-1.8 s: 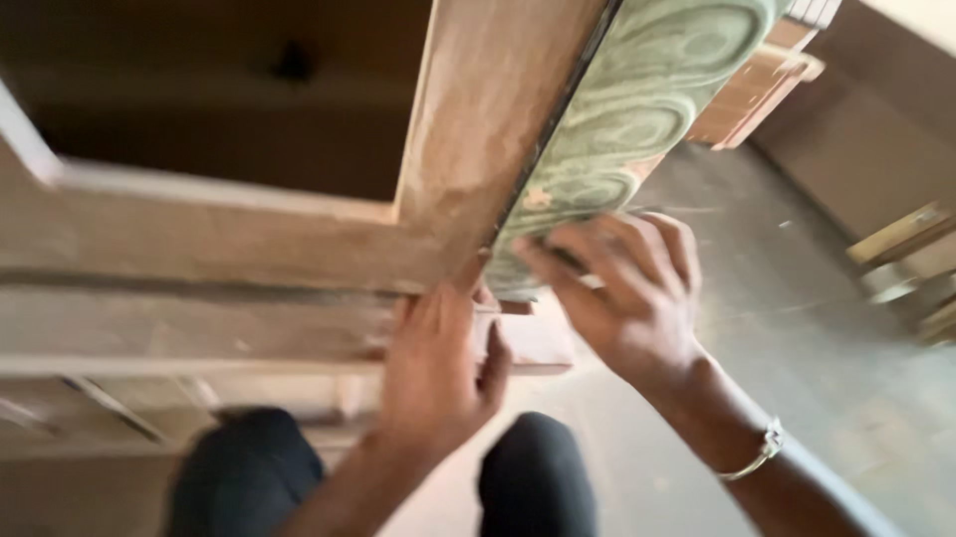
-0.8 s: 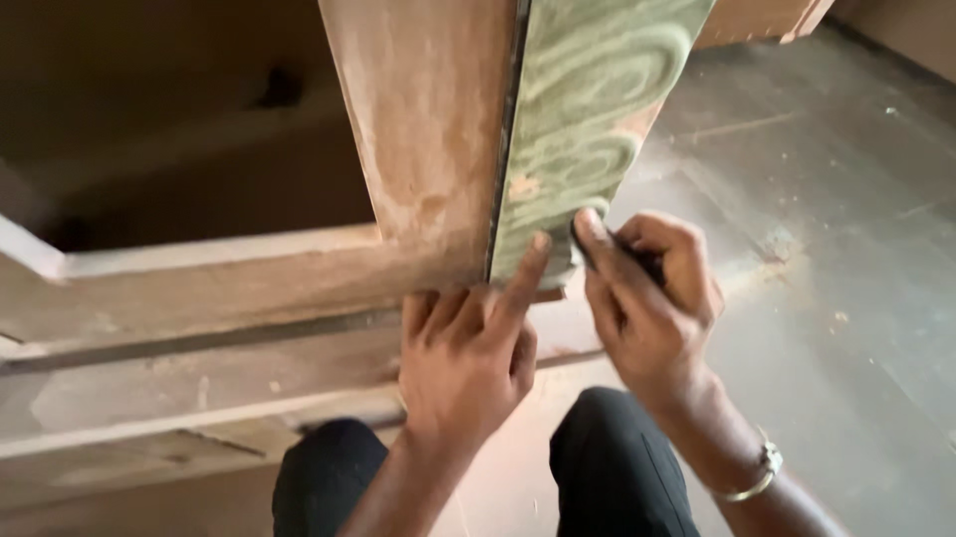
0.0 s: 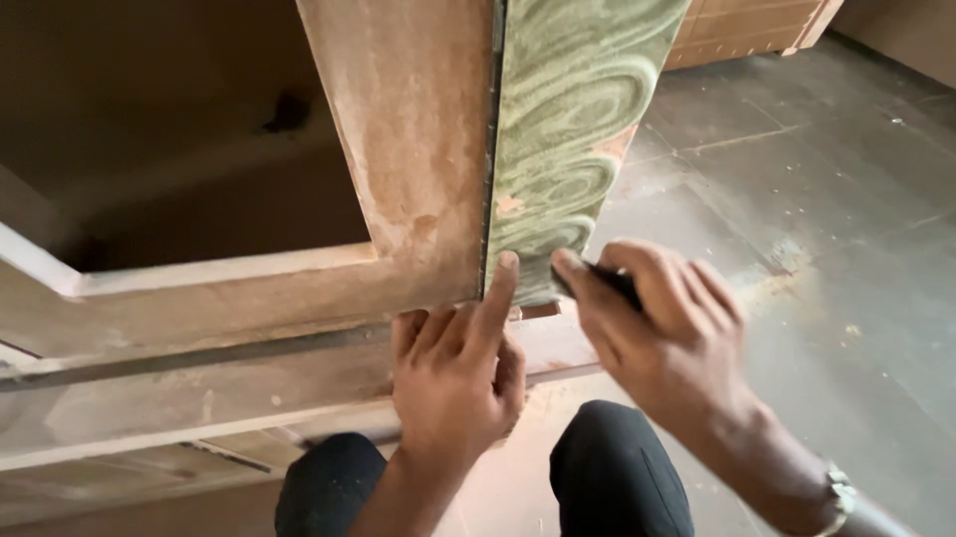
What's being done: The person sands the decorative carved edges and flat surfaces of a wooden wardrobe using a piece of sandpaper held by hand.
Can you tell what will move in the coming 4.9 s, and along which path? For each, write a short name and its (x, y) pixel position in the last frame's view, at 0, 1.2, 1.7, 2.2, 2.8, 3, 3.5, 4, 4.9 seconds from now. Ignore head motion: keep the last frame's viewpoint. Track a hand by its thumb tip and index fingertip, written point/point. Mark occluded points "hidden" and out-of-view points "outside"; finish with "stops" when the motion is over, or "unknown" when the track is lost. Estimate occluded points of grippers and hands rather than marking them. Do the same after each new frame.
folded dark grey sandpaper: (606, 283) (638, 275) (629, 294) (607, 299) (600, 226) (632, 202) (568, 243) (605, 218) (576, 237)
left hand: (497, 338)/(503, 260) (491, 341)/(511, 278) (492, 338)/(510, 278) (499, 349)/(513, 273) (499, 336)/(479, 262) (481, 329)/(468, 278) (464, 325)/(431, 276) (484, 335)/(453, 265) (496, 327)/(503, 255)
right hand: (585, 296)/(573, 264) (604, 299)/(592, 274) (584, 275)/(599, 260) (613, 293)/(599, 271) (554, 259)/(521, 241) (547, 244)/(521, 236) (502, 261)/(481, 246) (547, 259)/(543, 246) (594, 258)/(583, 232)

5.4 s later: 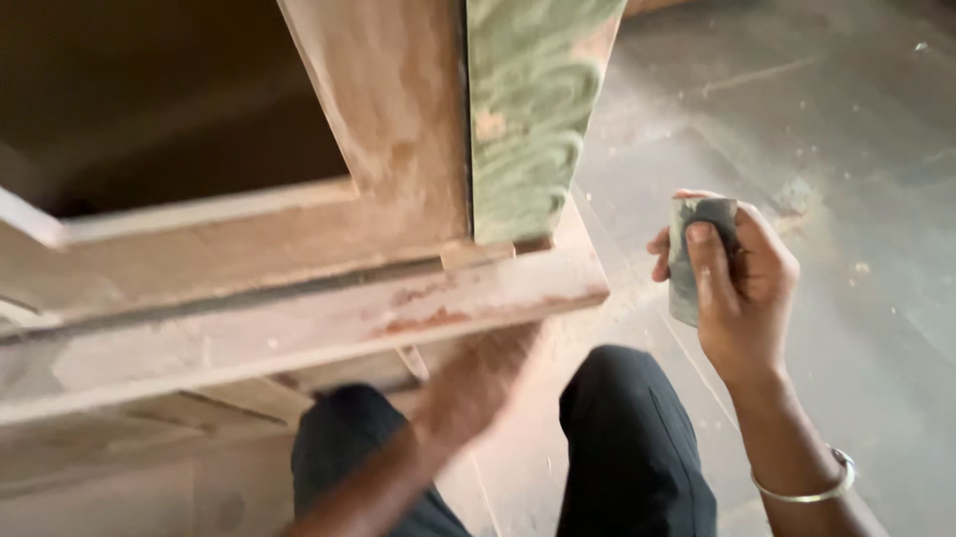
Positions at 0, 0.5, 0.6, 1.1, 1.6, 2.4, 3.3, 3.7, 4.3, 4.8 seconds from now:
folded dark grey sandpaper: (699, 254) (687, 300) (689, 300) (637, 261) (678, 250) (674, 107) (625, 114) (538, 108) (544, 116) (634, 121)
left hand: (538, 353)/(563, 305) (485, 384)/(515, 342) (485, 381)/(511, 340) (504, 383)/(516, 334) (558, 345)/(572, 263) (536, 224)/(537, 134) (518, 241)/(503, 163) (518, 238)/(505, 159) (519, 246)/(508, 159) (516, 257)/(505, 166)
right hand: (697, 230)/(683, 211) (691, 294)/(677, 269) (684, 300)/(675, 274) (646, 289)/(641, 260) (684, 267)/(706, 254) (650, 140)/(636, 79) (617, 107)/(587, 69) (570, 108)/(543, 80) (585, 104)/(558, 77) (602, 101)/(601, 66)

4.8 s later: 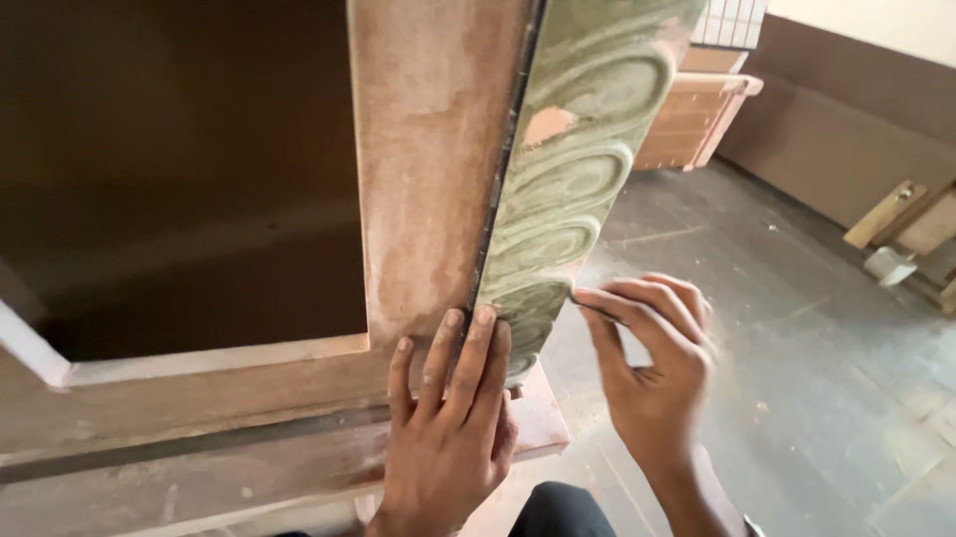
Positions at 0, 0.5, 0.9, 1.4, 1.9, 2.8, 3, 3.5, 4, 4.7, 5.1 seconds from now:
folded dark grey sandpaper: (600, 310) (579, 293) (564, 298) (515, 299) (540, 315) (535, 325) (524, 321) (520, 315) (553, 313) (546, 336) (531, 327)
left hand: (499, 399)/(495, 325) (497, 396)/(492, 326) (482, 388)/(472, 320) (479, 390)/(462, 340) (474, 395)/(460, 334) (467, 400)/(455, 340) (468, 403)/(456, 346) (474, 408)/(460, 345) (473, 410)/(466, 350) (467, 404)/(463, 359) (472, 402)/(465, 363)
right hand: (576, 291)/(577, 272) (578, 304)/(575, 281) (554, 298)/(540, 289) (485, 318)/(461, 306) (501, 313)/(480, 297) (503, 326)/(482, 312) (512, 328)/(479, 314) (515, 326)/(485, 308) (527, 306)/(494, 297) (519, 340)/(492, 320) (521, 332)/(498, 315)

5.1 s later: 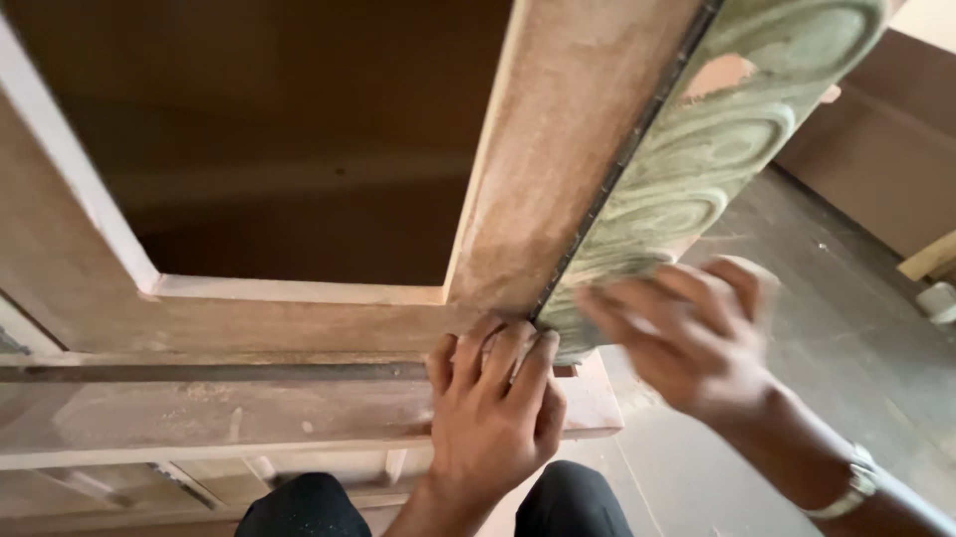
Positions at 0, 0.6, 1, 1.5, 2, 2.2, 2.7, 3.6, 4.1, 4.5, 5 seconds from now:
folded dark grey sandpaper: (620, 310) (582, 311) (621, 306) (610, 305) (688, 299) (726, 344) (596, 440) (631, 287) (628, 293) (590, 327) (632, 305)
left hand: (543, 376)/(544, 336) (542, 374)/(541, 348) (541, 378)/(544, 342) (543, 380)/(547, 344) (538, 391)/(547, 330) (605, 369)/(633, 293) (623, 453)/(608, 373) (617, 308)/(649, 271) (659, 299)/(685, 263) (613, 340)/(637, 302) (619, 326)/(656, 294)
right hand: (607, 315)/(590, 293) (588, 307)/(562, 285) (608, 317)/(587, 294) (595, 315)/(583, 296) (654, 289)/(641, 276) (708, 331)/(704, 309) (636, 417)/(602, 398) (562, 396)/(569, 370) (555, 393)/(561, 372) (543, 402)/(556, 374) (560, 399)/(565, 372)

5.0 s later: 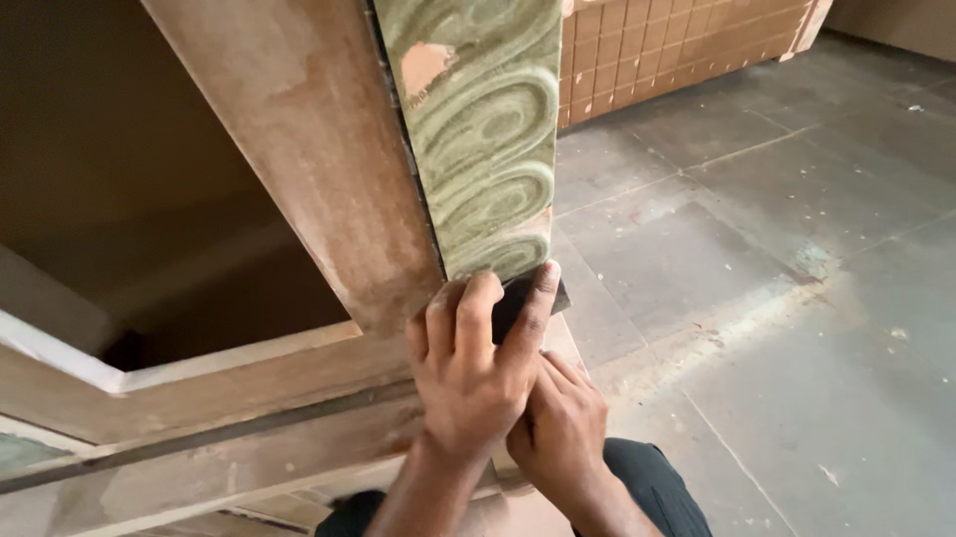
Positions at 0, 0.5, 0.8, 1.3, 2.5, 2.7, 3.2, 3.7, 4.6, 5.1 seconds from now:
folded dark grey sandpaper: (523, 301) (490, 336) (502, 318) (504, 264) (527, 247) (500, 291) (514, 262) (515, 252) (496, 267) (514, 266)
left hand: (520, 325)/(541, 283) (527, 319)/(536, 277) (512, 314)/(532, 284) (504, 283)/(530, 239) (542, 259)/(558, 228) (531, 270)/(540, 236) (524, 281)/(534, 248) (529, 268)/(538, 234) (517, 254)/(531, 221) (527, 263)/(546, 226)
right hand: (514, 403)/(509, 376) (516, 393)/(510, 378) (514, 393)/(510, 381) (507, 393)/(503, 378) (511, 421)/(513, 408) (510, 417)/(508, 391) (509, 420)/(510, 400) (498, 412)/(506, 391) (502, 397)/(510, 383) (506, 398)/(501, 380)

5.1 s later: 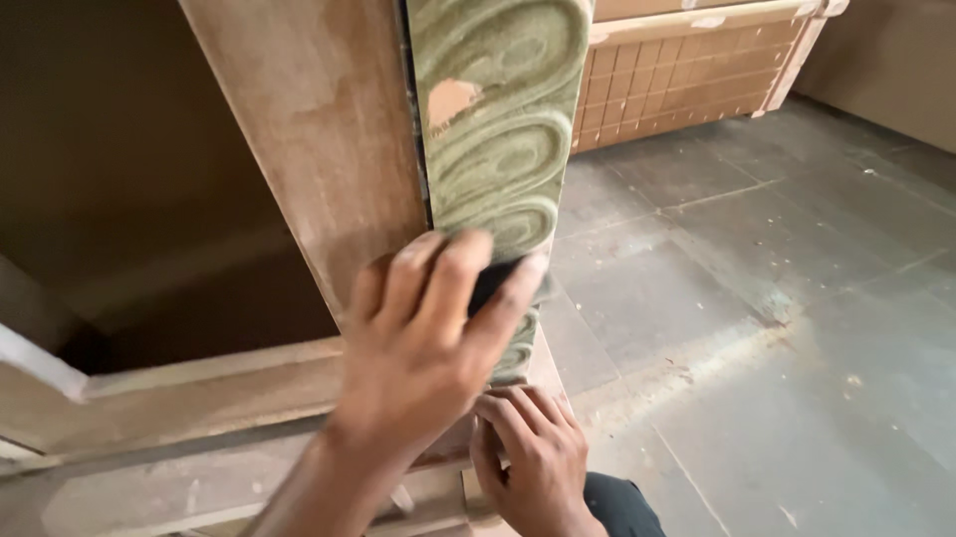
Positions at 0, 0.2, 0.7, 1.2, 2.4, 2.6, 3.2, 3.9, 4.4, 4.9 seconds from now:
folded dark grey sandpaper: (500, 283) (504, 253) (514, 276) (397, 364) (628, 378) (620, 350) (590, 307) (562, 248) (518, 276) (499, 266)
left hand: (513, 281)/(536, 245) (530, 261)/(522, 244) (523, 269)/(527, 246) (442, 354)/(435, 316) (529, 346)/(527, 276) (500, 312)/(497, 259) (500, 371)/(497, 300) (481, 391)/(441, 315) (473, 415)/(456, 350) (475, 417)/(465, 361)
right hand: (481, 415)/(477, 397) (480, 418)/(478, 404) (472, 420)/(468, 405) (468, 440)/(466, 409) (657, 385)/(620, 351) (634, 374)/(621, 329) (580, 265)/(548, 253) (571, 288)/(535, 272) (476, 288)/(459, 280) (469, 295)/(435, 290)

